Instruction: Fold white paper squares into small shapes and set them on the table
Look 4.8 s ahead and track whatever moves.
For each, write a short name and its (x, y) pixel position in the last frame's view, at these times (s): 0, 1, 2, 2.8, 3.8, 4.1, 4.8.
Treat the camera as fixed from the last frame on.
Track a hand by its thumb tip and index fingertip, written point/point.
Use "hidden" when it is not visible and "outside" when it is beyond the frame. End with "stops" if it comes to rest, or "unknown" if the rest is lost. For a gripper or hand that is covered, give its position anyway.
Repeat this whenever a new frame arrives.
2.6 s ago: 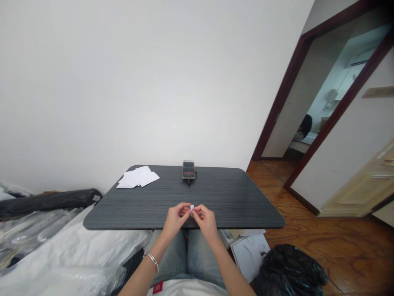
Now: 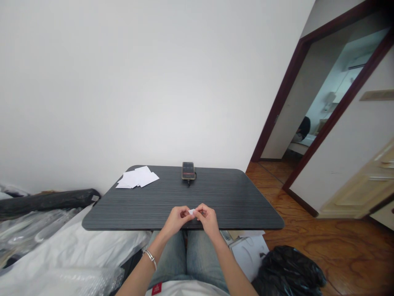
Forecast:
left hand: (195, 215)/(192, 218) (193, 214)/(190, 219) (192, 212)/(193, 214) (187, 206)/(185, 208) (194, 216)/(192, 215) (193, 215)/(192, 216) (192, 213)/(189, 214)

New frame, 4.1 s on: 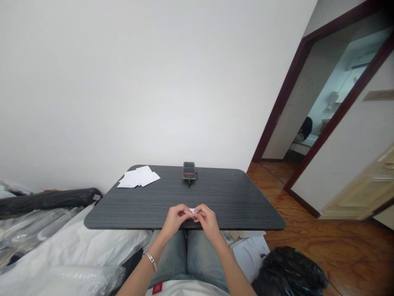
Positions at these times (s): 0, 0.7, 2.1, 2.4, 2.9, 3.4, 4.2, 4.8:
left hand: (193, 215)/(193, 216) (193, 213)/(190, 214) (191, 208)/(192, 210) (189, 206)/(191, 207) (190, 207)/(193, 210) (190, 208)/(193, 210) (194, 213)/(196, 211) (194, 212)/(196, 208)
right hand: (195, 213)/(194, 214) (194, 212)/(196, 215) (197, 209)/(196, 208) (201, 205)/(198, 204) (195, 212)/(196, 204) (194, 214)/(195, 204) (195, 211)/(197, 202) (195, 211)/(194, 198)

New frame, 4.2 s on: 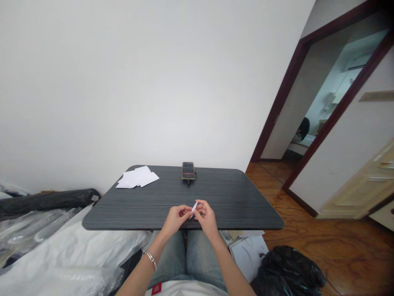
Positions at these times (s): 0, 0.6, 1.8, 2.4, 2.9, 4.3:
small folded white paper: (194, 209) (194, 206) (190, 198) stops
left hand: (193, 213)/(195, 211) (193, 212)/(195, 208) (191, 204)/(193, 200) stops
right hand: (194, 211)/(196, 202) (194, 211)/(194, 198) (192, 204)/(189, 195) (192, 204)/(192, 198) (193, 206)/(193, 196) (194, 202)/(193, 204)

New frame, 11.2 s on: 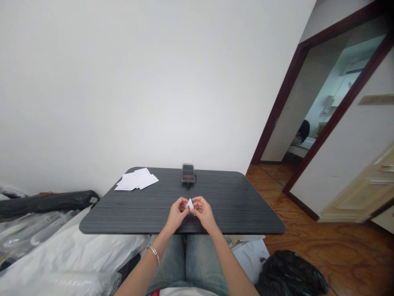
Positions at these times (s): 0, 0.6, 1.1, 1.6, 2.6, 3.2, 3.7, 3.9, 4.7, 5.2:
small folded white paper: (190, 204) (190, 204) (193, 203) (192, 205) (193, 210) (193, 211) (193, 212) (192, 209) (191, 208) (191, 204)
right hand: (191, 210)/(192, 202) (193, 205)/(194, 200) (196, 203)/(198, 198) (198, 200)/(196, 200) (196, 207)/(195, 201) (195, 208)/(194, 201) (196, 208)/(196, 202) stops

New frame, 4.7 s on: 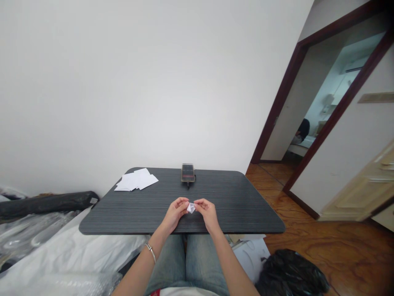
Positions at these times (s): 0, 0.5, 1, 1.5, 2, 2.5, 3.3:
small folded white paper: (191, 208) (191, 204) (189, 203) (191, 201) (190, 203) (190, 209) (231, 183)
left hand: (188, 203)/(189, 201) (189, 205)/(189, 201) (184, 199)/(188, 200) (180, 197)/(184, 197) (187, 203)/(186, 199) (186, 208)/(188, 204) (186, 202)/(187, 202)
right hand: (195, 205)/(195, 203) (195, 204)/(195, 203) (194, 206)/(193, 206) (196, 205)/(195, 207) (199, 206)/(194, 208) (199, 209)/(193, 211) (238, 187)/(236, 187)

